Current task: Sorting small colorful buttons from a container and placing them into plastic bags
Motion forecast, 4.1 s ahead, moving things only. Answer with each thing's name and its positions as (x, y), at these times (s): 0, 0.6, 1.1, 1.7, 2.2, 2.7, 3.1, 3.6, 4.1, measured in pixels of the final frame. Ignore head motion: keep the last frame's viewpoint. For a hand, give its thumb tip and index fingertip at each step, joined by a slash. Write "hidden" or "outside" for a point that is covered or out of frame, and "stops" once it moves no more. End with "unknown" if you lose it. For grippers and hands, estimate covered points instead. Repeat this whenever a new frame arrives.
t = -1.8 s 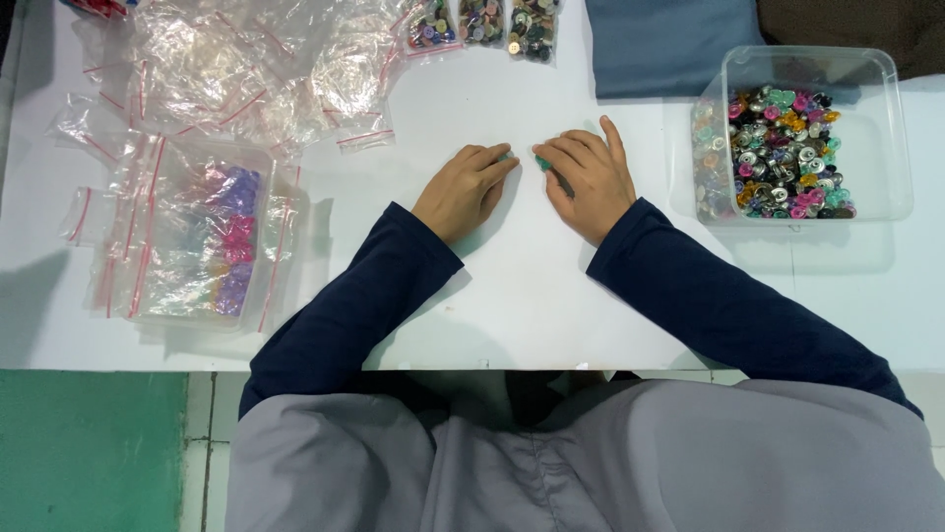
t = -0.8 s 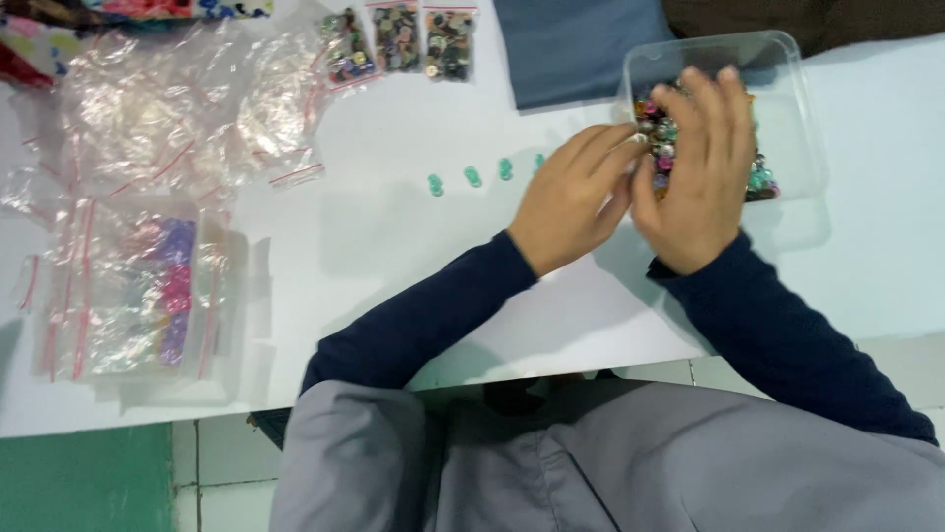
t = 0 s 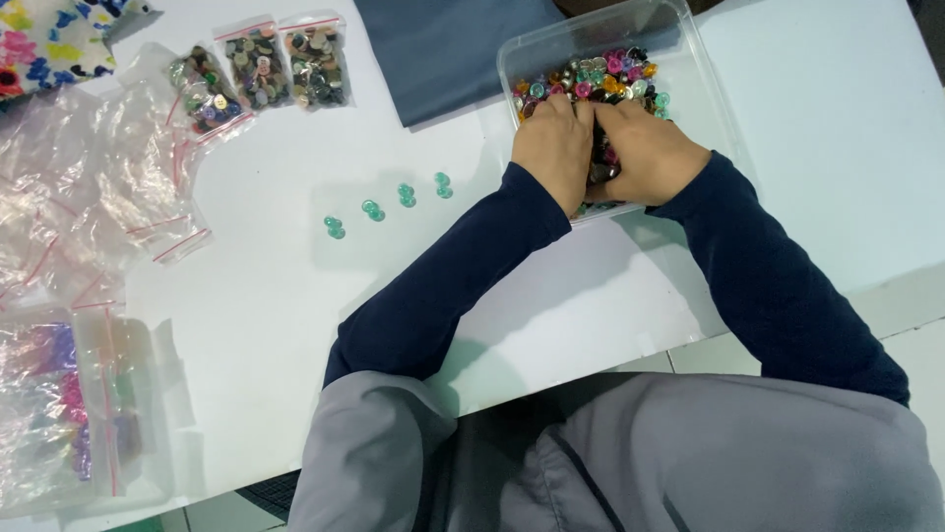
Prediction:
translucent green button: hidden hidden (642, 114) (599, 94) (592, 95) hidden hidden hidden (129, 344)
left hand: (575, 147)/(576, 118) (584, 122)/(593, 91) (588, 105)/(601, 88) (608, 96)/(618, 87) (592, 89)/(587, 107) (593, 85)/(562, 106) (603, 105)/(595, 126) (390, 165)/(401, 133) (307, 258)/(295, 240)
right hand: (583, 202)/(586, 121) (615, 145)/(600, 100) (628, 133)/(605, 100) (616, 134)/(599, 97) (612, 120)/(617, 124) (625, 97)/(647, 130) (624, 96)/(639, 131) (551, 80)/(547, 128) (321, 251)/(310, 242)

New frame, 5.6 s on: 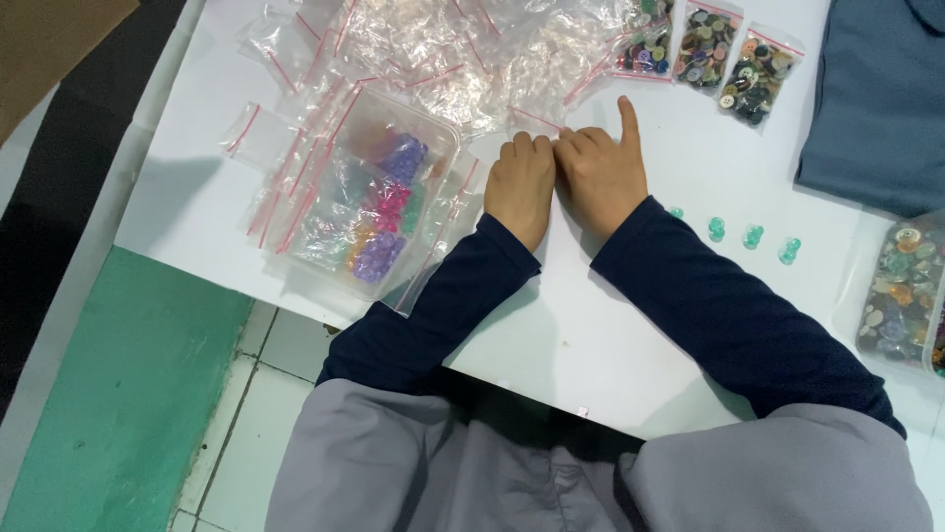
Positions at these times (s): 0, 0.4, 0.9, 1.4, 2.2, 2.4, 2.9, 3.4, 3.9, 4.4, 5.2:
small clear zip bag: (549, 130) (601, 146) (666, 174) (635, 188) (636, 198) (632, 205) (623, 210) (616, 213) (615, 189) (589, 174) (623, 205)
translucent green button: hidden (742, 279) (742, 279) (742, 279) (742, 279) (742, 279) hidden hidden hidden (656, 220) (666, 281)
left hand: (530, 155)/(539, 163) (609, 164)/(593, 143) (650, 194)/(642, 162) (638, 188)/(629, 184) (642, 195)/(627, 190) (646, 196)/(650, 195) (629, 154)/(679, 210) (629, 159)/(641, 217) (613, 147)/(645, 172) (568, 117)/(623, 134) (615, 152)/(663, 180)
right hand: (560, 150)/(565, 157) (615, 131)/(597, 124) (676, 155)/(670, 124) (659, 199)/(664, 148) (656, 199)/(666, 200) (662, 189)/(667, 193) (662, 183)/(667, 184) (661, 204)/(646, 198) (671, 179)/(660, 154) (635, 199)/(616, 197) (677, 161)/(664, 150)

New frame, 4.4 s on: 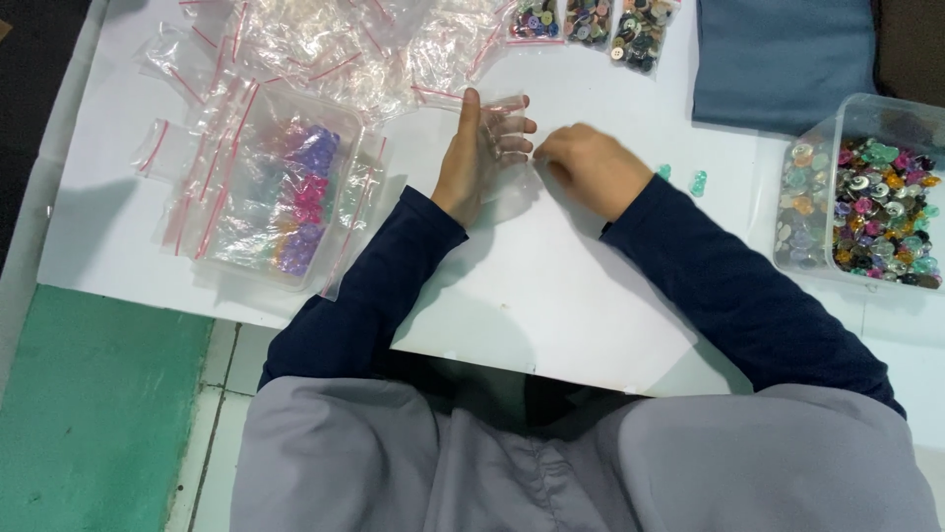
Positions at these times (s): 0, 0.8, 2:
small clear zip bag: (502, 145) (537, 168) (537, 181)
translucent green button: (539, 163) (528, 204) (527, 210)
pair of green buttons: (599, 176) (599, 176) (561, 147)
left hand: (467, 90)/(528, 102) (515, 116)/(574, 140) (533, 132)/(579, 162)
right hand: (556, 164)/(538, 166) (570, 114)/(558, 106) (556, 154)/(545, 138)

